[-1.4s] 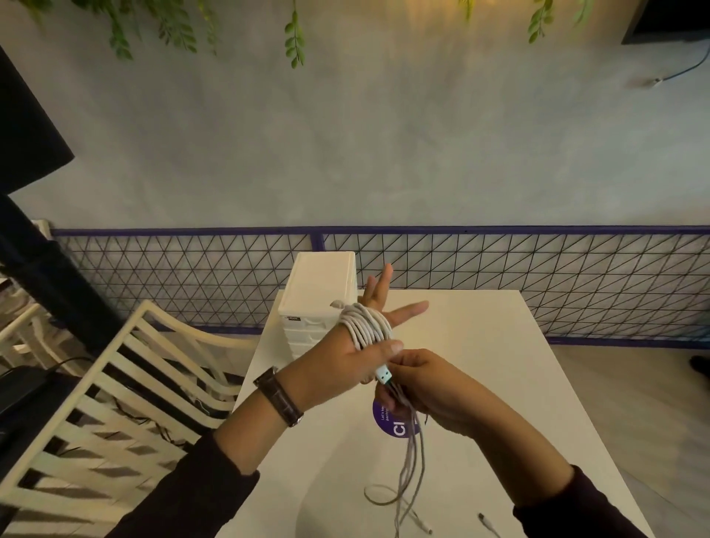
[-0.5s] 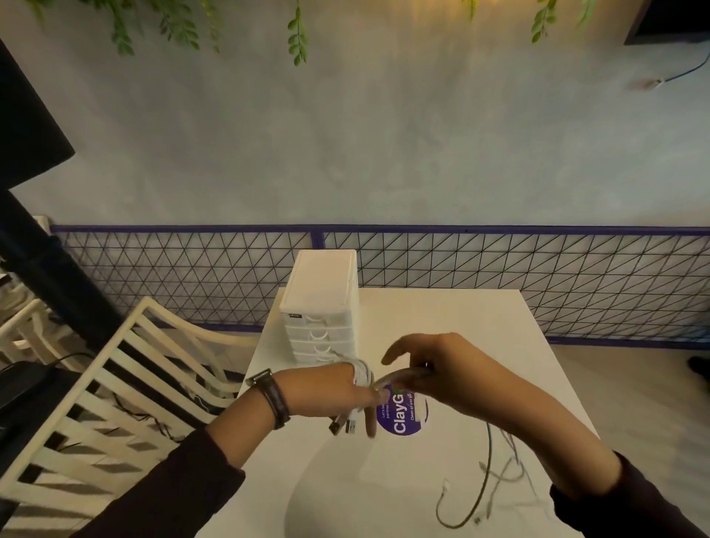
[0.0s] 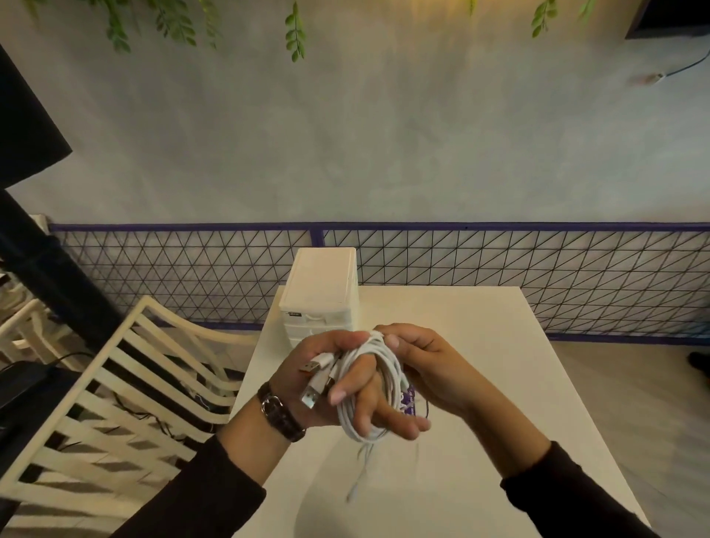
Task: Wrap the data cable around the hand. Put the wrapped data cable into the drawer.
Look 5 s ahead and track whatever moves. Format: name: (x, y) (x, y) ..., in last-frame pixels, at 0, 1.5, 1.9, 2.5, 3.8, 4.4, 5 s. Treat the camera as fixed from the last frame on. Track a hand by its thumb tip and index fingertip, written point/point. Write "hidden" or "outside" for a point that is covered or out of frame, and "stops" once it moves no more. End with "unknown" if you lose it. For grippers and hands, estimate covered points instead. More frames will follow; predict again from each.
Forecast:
white data cable bundle: (369, 385) (369, 356) (369, 410) (348, 328) (378, 338) (366, 368) (382, 378)
left hand: (396, 340)/(404, 404) (407, 386)/(395, 385) unknown
right hand: (379, 338)/(358, 347) (402, 382)/(404, 376) (399, 350)/(378, 340) (372, 341)/(385, 378) (395, 363)/(407, 385) (437, 328)/(419, 318) (405, 395)/(418, 374)

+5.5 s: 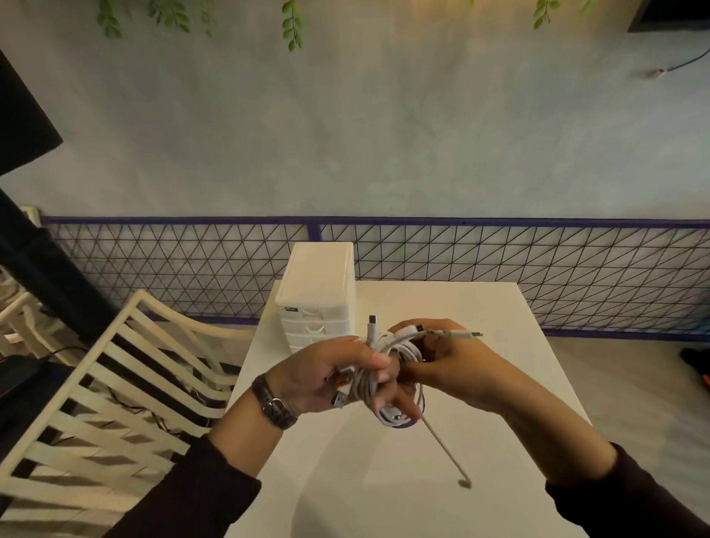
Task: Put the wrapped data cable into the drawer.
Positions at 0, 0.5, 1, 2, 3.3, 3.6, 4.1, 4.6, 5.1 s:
white data cable bundle: (388, 375) (383, 379) (384, 388) (400, 388) (392, 393) (399, 397) (382, 388) (382, 387) (393, 392)
left hand: (406, 351)/(397, 378) (395, 355)/(389, 377) (399, 389)/(389, 398) (410, 377)/(413, 359) (398, 392)/(381, 360) (407, 394)/(388, 370) (369, 372)/(386, 370) (378, 369)/(378, 355) (394, 384)/(386, 365)
right hand: (389, 369)/(380, 356) (381, 369)/(366, 378) (389, 372)/(384, 369) (398, 375)/(408, 367) (373, 340)/(379, 303) (373, 339)/(382, 286) (421, 370)/(398, 362) (401, 409)/(370, 401) (377, 413)/(376, 370)

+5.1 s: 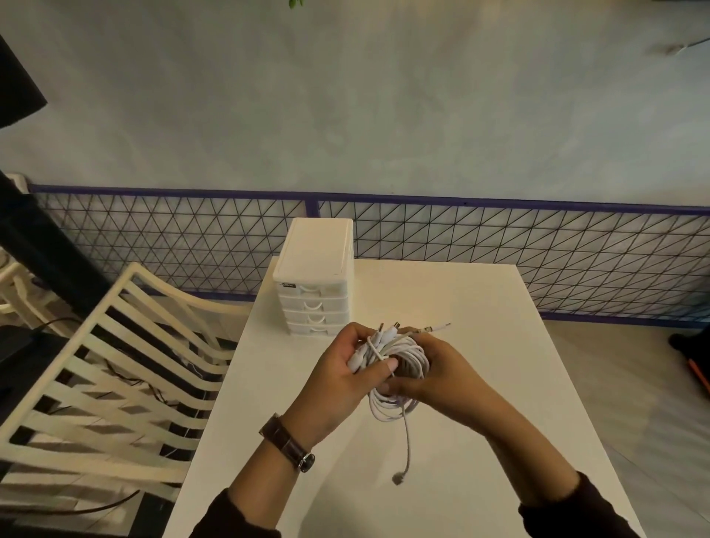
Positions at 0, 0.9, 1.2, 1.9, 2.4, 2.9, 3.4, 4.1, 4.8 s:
white data cable bundle: (394, 368) (402, 380) (402, 407) (401, 430) (382, 379) (388, 378) (397, 394) (391, 405) (394, 393)
left hand: (395, 360)/(387, 342) (420, 383)/(414, 350) (420, 412)/(412, 374) (423, 419)/(392, 343) (385, 374)/(382, 343) (388, 371)/(378, 348) (405, 399)/(389, 371) (394, 384)/(382, 369) (389, 388)/(389, 329)
right hand: (377, 389)/(377, 346) (404, 389)/(382, 370) (434, 366)/(384, 376) (408, 309)/(396, 315) (400, 381)/(383, 364) (392, 388)/(409, 377) (435, 339)/(403, 360) (387, 372)/(391, 401) (399, 366)/(389, 366)

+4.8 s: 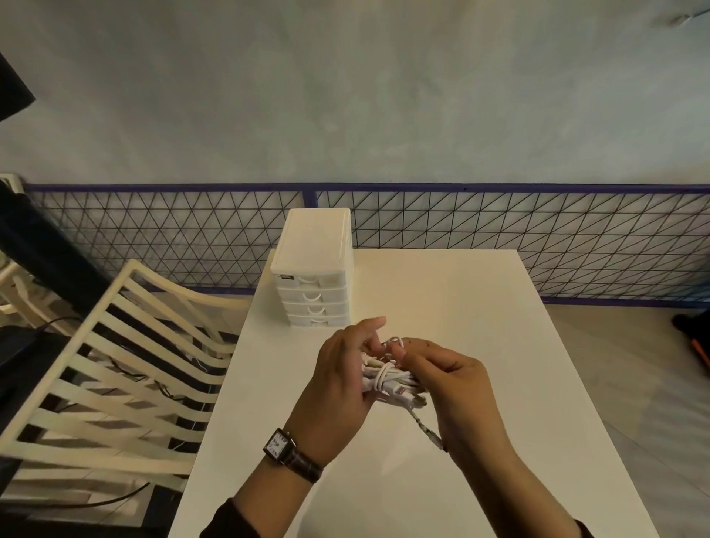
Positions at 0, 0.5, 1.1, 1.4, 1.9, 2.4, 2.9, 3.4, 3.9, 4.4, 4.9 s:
white data cable bundle: (392, 382) (399, 430) (399, 430) (400, 426) (393, 428) (397, 430) (396, 426) (399, 423) (392, 412) (399, 424) (394, 427)
left hand: (387, 377)/(385, 318) (418, 429)/(398, 377) (418, 429)/(409, 394) (413, 406)/(412, 386) (400, 392)/(400, 388) (408, 409)/(404, 387) (398, 400)/(403, 381) (403, 402)/(403, 383) (402, 401)/(397, 383) (399, 404)/(403, 386) (399, 397)/(402, 381)
right hand: (396, 354)/(386, 355) (408, 375)/(400, 347) (415, 401)/(414, 401) (417, 390)/(418, 387) (414, 389)/(407, 390) (414, 402)/(409, 401) (408, 400)/(405, 398) (420, 398)/(415, 384) (410, 393)/(408, 383) (408, 395)/(412, 393) (407, 395)/(388, 384)

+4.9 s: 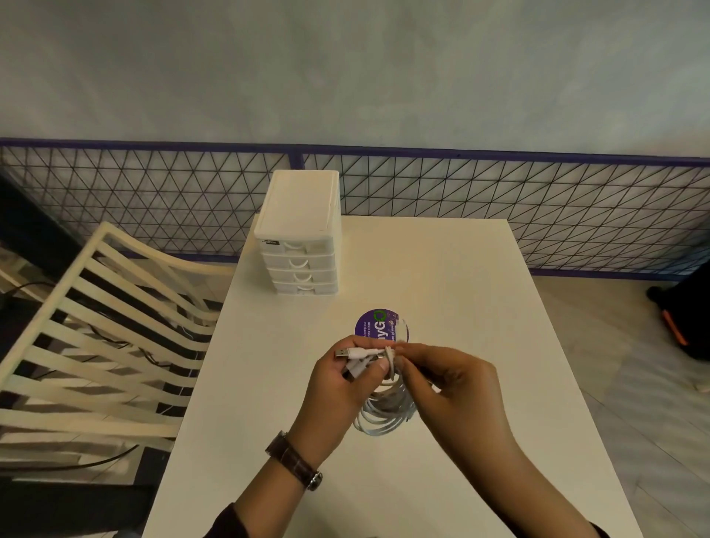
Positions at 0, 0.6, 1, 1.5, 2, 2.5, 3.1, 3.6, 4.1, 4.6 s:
white data cable bundle: (383, 393) (373, 386) (371, 386) (373, 370) (397, 364) (442, 386) (440, 383) (431, 376) stops
left hand: (388, 362)/(391, 346) (382, 362)/(374, 346) (390, 359)/(371, 344) (393, 365)/(380, 346) (380, 323)/(392, 326) (425, 366)/(425, 366) (426, 366)/(421, 359) (347, 344)/(356, 341) (259, 249)/(270, 237) (268, 239)/(278, 224)
right hand: (396, 360)/(377, 350) (386, 369)/(388, 356) (386, 367)/(385, 352) (395, 369)/(386, 359) (412, 332)/(400, 316) (451, 375)/(450, 360) (450, 374)/(450, 379) (425, 340)/(421, 336) (305, 301)/(303, 289) (299, 300)/(300, 296)

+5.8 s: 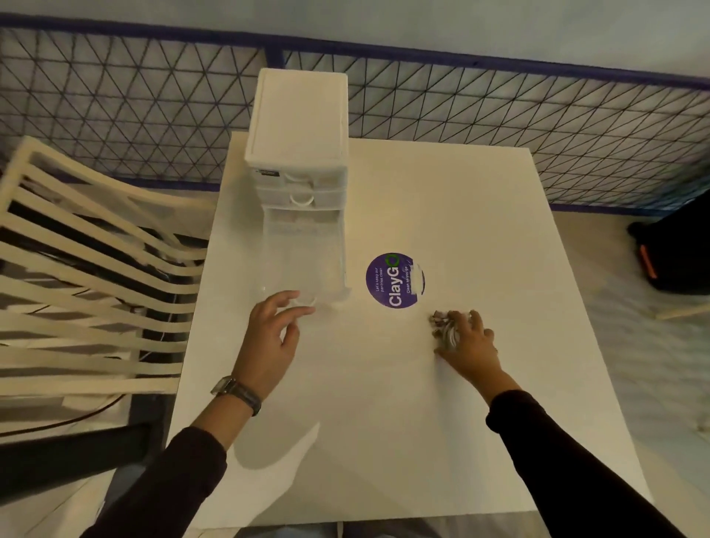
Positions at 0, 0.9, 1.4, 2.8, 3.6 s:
white data cable bundle: (449, 332) (291, 236) (292, 243) (300, 225) hidden
small translucent plastic drawer: (304, 260) (304, 260) (304, 260) (299, 240) (290, 210)
left hand: (291, 321)/(313, 309) (248, 328)/(267, 315) (252, 323)/(268, 309) (270, 280)/(264, 277) (241, 204)/(230, 169)
right hand: (437, 352)/(451, 316) (285, 255)/(292, 222) (282, 236)/(302, 209) (299, 147)/(302, 124) (290, 153)/(296, 133)

